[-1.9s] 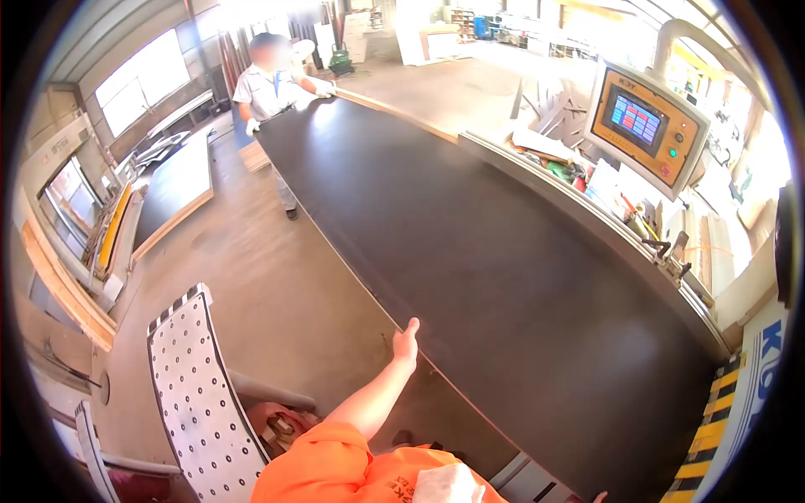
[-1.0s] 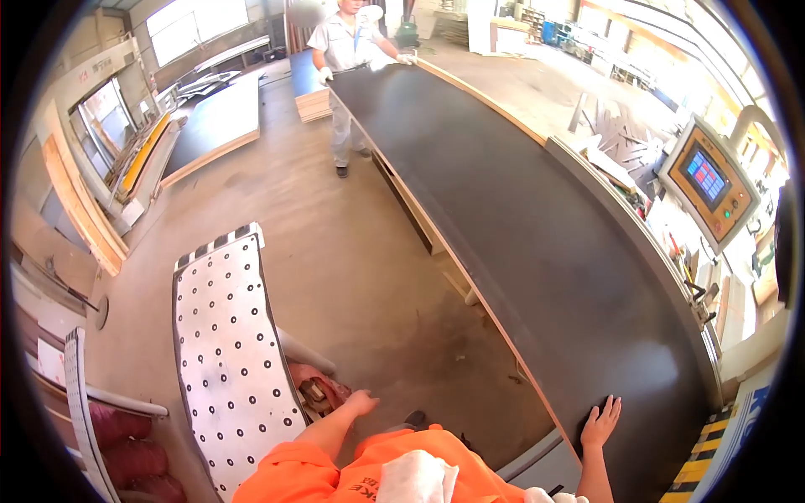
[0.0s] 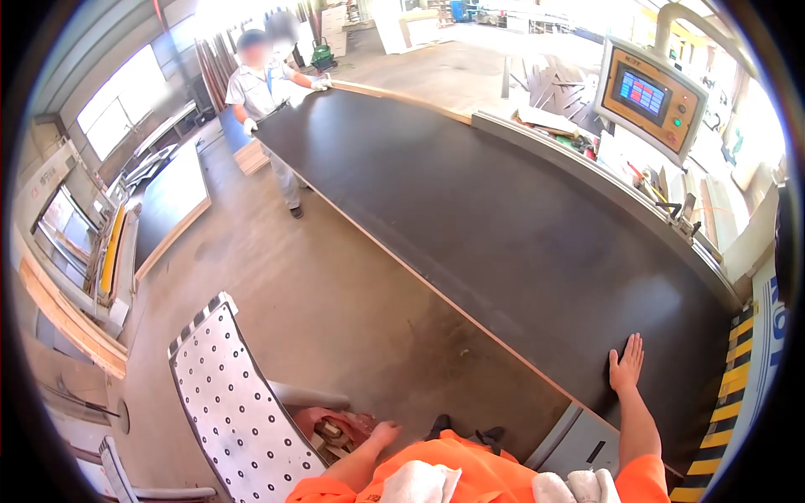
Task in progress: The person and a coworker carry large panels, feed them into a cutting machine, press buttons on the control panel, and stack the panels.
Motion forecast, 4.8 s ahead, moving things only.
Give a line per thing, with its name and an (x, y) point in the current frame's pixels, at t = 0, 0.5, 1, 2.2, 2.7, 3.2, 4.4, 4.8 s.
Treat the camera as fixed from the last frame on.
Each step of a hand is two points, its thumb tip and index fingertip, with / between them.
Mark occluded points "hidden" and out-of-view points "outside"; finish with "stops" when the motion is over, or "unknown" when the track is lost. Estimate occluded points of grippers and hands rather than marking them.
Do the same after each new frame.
long narrow black panel: (491, 220) (491, 220) (491, 220) (588, 297) (547, 266) (515, 252) (423, 219) (350, 188)
left hand: (402, 428)/(399, 427) (401, 434)/(400, 431) (397, 443)/(398, 440) (549, 413)/(541, 407) (569, 390)/(570, 390) (549, 382)/(543, 383) (521, 357)/(521, 358) (419, 290)/(424, 296)
right hand: (615, 354)/(634, 336) (616, 352)/(637, 335) (620, 349)/(639, 332) (662, 387)/(674, 369) (662, 391)/(674, 373) (683, 410)/(695, 400) (591, 311)/(593, 314) (528, 194)/(526, 204)

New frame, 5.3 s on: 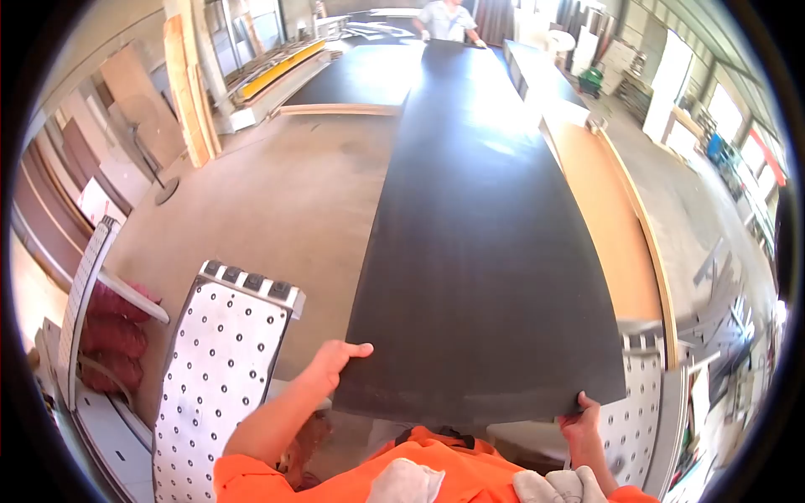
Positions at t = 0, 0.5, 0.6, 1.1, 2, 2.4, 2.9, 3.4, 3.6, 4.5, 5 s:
long narrow black panel: (465, 189) (412, 106) (414, 102) (433, 71) (462, 59) (473, 75) (485, 85) (488, 83) (487, 84) (463, 65) (463, 65)
left hand: (371, 349)/(375, 352) (325, 193)/(324, 201) (329, 176)/(327, 186) (364, 117)/(358, 126) (421, 76)/(417, 83) (431, 83)/(428, 88) (452, 88)/(446, 92) (459, 88)/(454, 93) (459, 88)/(454, 92) (393, 104)/(389, 106) (341, 90)/(337, 95)
right hand: (581, 391)/(576, 387) (469, 245)/(462, 246) (457, 225)/(450, 227) (457, 136)/(454, 140) (481, 103)/(479, 105) (484, 98)/(482, 101) (496, 101)/(495, 103) (503, 103)/(502, 105) (503, 105)/(502, 107) (449, 91)/(451, 95) (390, 98)/(392, 100)

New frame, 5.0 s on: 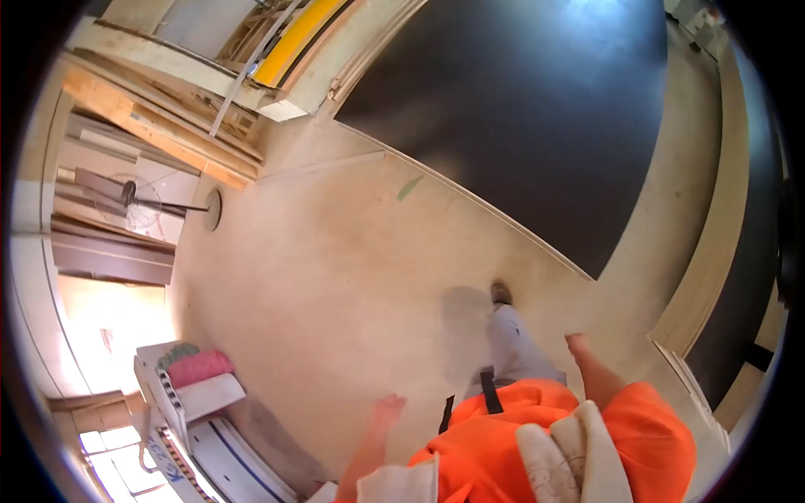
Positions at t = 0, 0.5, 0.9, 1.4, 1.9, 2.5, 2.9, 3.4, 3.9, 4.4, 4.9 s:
large wide black panel: (541, 107) (541, 107) (541, 107) (422, 91) (432, 28) (278, 72) (208, 169) (176, 235) (166, 323) (154, 333) (143, 351)
left hand: (404, 400)/(394, 395) (280, 250)/(281, 250) (307, 145)/(307, 148) (335, 109)/(339, 115) (290, 119)/(296, 122) (218, 159)/(222, 163) (191, 211)/(194, 214) (173, 232)/(178, 233) (161, 251)/(164, 253) (148, 265)/(151, 267) (140, 286)/(143, 288)
right hand: (562, 338)/(564, 339) (421, 207)/(421, 213) (395, 173)/(392, 180) (383, 165)/(383, 165) (314, 187)/(320, 186) (243, 267)/(249, 260) (207, 311)/(214, 306) (171, 312)/(176, 307) (153, 313)/(157, 315) (146, 315)/(149, 315) (141, 336)/(143, 335)

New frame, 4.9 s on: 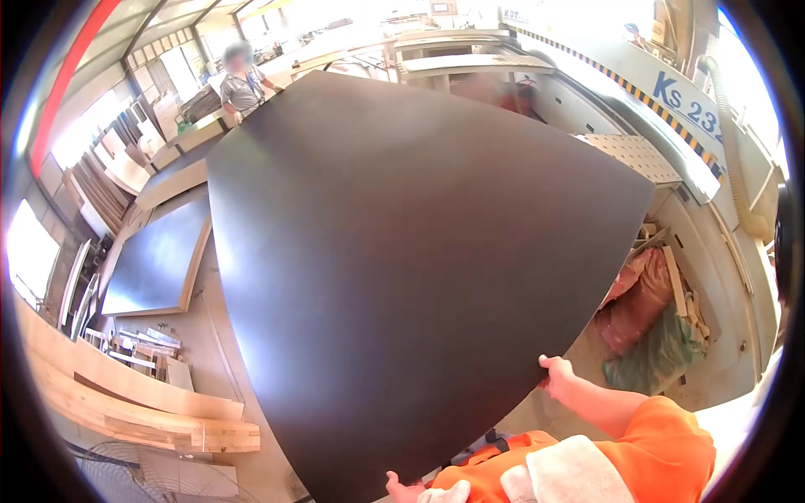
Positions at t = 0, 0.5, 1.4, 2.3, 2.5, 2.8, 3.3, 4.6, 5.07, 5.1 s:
large wide black panel: (402, 239) (482, 221) (536, 179) (483, 146) (489, 129) (492, 103) (481, 77) (506, 63) (514, 64) (515, 64)
left hand: (384, 468)/(394, 462) (464, 463)/(473, 456) (550, 386)/(553, 381) (439, 324)/(431, 324) (429, 268)/(423, 268) (416, 210)/(412, 210) (413, 140)/(411, 142) (445, 79)/(441, 88) (454, 78)/(450, 87) (455, 78)/(451, 87)
right hand: (540, 358)/(537, 360) (629, 325)/(625, 327) (656, 289)/(644, 296) (554, 268)/(563, 247) (545, 240)/(554, 219) (541, 200)/(550, 186) (490, 137)/(507, 131) (515, 109)/(529, 104) (529, 109)/(541, 103) (530, 109)/(542, 103)

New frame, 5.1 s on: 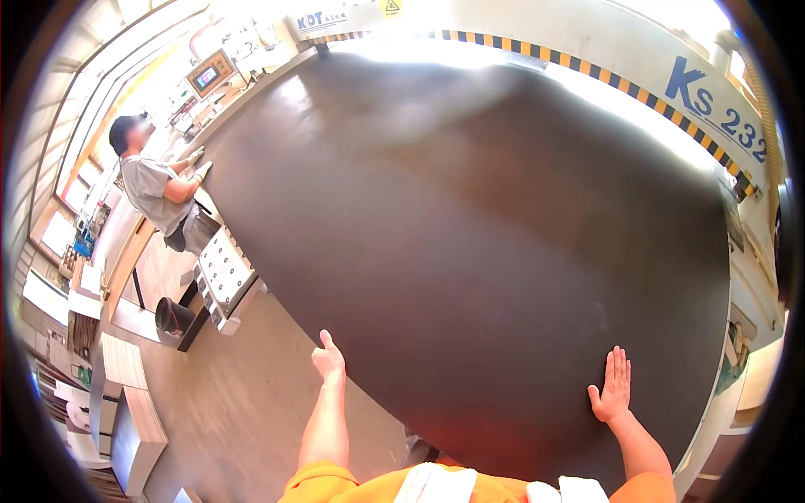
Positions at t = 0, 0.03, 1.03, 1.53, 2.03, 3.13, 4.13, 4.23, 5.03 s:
large wide black panel: (459, 207) (460, 205) (548, 222) (442, 219) (356, 193) (290, 201) stops
left hand: (323, 330)/(333, 354) (324, 329)/(334, 353) (329, 319)/(340, 331) (325, 321)/(334, 343) (325, 322)/(337, 342) (338, 454)/(344, 464) (343, 463)/(342, 448) (329, 476)/(336, 454) outside
right hand: (594, 390)/(613, 353) (595, 388)/(614, 351) (601, 360)/(621, 329) (587, 355)/(608, 323) (481, 309)/(501, 276) (484, 309)/(501, 276) stops

